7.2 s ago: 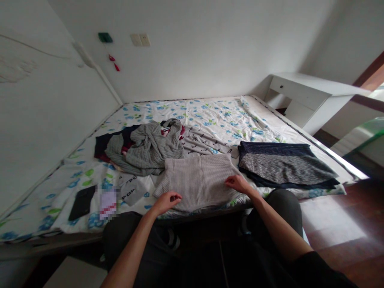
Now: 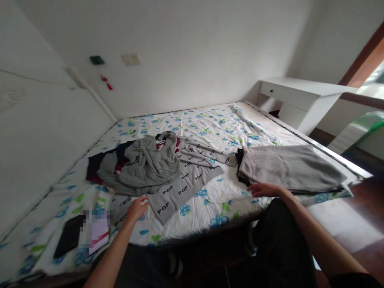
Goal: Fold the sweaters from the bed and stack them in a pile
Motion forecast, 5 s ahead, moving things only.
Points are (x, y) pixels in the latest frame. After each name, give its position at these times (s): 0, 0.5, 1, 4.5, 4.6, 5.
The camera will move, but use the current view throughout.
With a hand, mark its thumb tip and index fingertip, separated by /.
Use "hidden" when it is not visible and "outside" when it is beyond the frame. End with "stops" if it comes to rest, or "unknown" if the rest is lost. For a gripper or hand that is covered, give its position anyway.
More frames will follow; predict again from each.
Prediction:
gray cable-knit sweater: (143, 164) (143, 164) (145, 167) (197, 174) (195, 175) (198, 193)
left hand: (150, 203)/(149, 201) (156, 202)/(159, 195) (162, 196)/(163, 197) unknown
right hand: (254, 195)/(250, 191) (235, 207)/(235, 206) (236, 205)/(235, 205) (313, 39)/(300, 38) (287, 59)/(281, 58) (236, 182)/(233, 179)

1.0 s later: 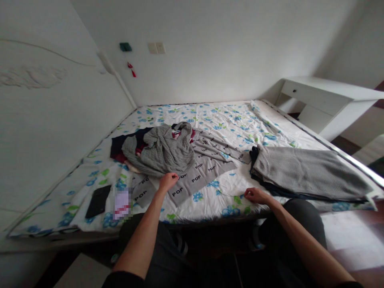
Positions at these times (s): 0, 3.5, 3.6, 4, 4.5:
gray cable-knit sweater: (163, 150) (214, 163) (212, 163) (210, 182) (211, 183)
right hand: (247, 198)/(246, 198) (378, 25)/(360, 25) (339, 49)/(329, 47) (250, 176)/(248, 173) (258, 200)/(259, 196)

